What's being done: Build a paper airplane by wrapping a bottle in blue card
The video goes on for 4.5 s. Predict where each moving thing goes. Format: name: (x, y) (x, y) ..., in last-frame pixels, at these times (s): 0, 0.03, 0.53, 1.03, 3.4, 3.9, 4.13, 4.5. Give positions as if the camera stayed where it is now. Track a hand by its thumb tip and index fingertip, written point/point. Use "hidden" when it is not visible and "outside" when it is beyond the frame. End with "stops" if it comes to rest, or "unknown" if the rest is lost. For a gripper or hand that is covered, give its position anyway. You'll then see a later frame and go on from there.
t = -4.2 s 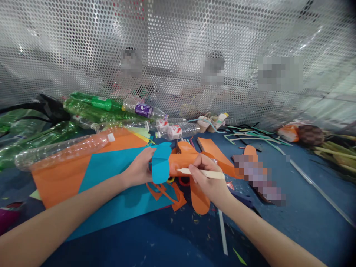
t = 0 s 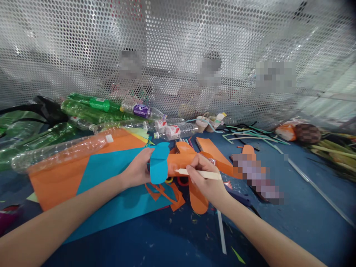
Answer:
cream marker pen: (200, 174) (200, 174) (202, 172) (201, 175) (199, 172) (199, 172) (199, 172) (217, 163)
right hand: (187, 167)/(196, 174) (187, 167)/(196, 174) (191, 162)/(196, 171) (187, 163)/(191, 174) (186, 162)/(195, 171) (187, 162)/(197, 171) (187, 162)/(197, 171) (207, 149)/(210, 161)

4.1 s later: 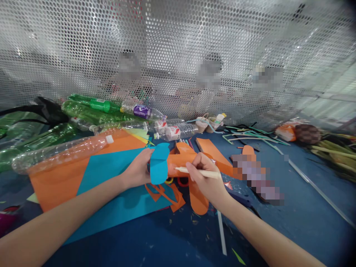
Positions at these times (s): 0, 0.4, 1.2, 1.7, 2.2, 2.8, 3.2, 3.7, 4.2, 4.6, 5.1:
cream marker pen: (199, 173) (217, 164) (206, 163) (206, 163) (205, 163) stops
right hand: (187, 163)/(197, 172) (207, 150)/(210, 161) (196, 154)/(204, 163) (195, 154)/(203, 163) stops

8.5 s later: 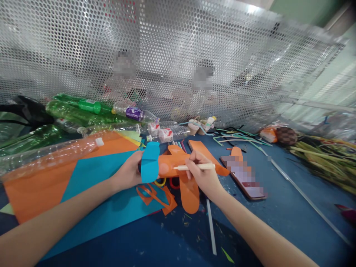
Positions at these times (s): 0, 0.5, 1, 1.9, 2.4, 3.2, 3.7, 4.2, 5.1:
right hand: (185, 161)/(194, 168) (185, 161)/(193, 168) (187, 160)/(194, 167) (194, 151)/(194, 162) (183, 158)/(193, 165) stops

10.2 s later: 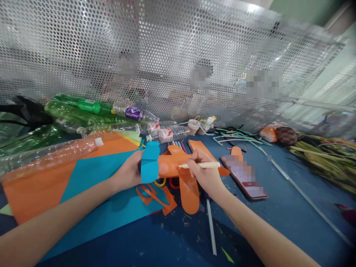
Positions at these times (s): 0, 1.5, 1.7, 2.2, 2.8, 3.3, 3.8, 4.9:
right hand: (188, 161)/(196, 165) (187, 161)/(195, 166) (188, 162)/(196, 166) (189, 162)/(197, 167) (188, 162)/(196, 167) (191, 152)/(193, 163) (185, 161)/(193, 166) (186, 163)/(194, 167)

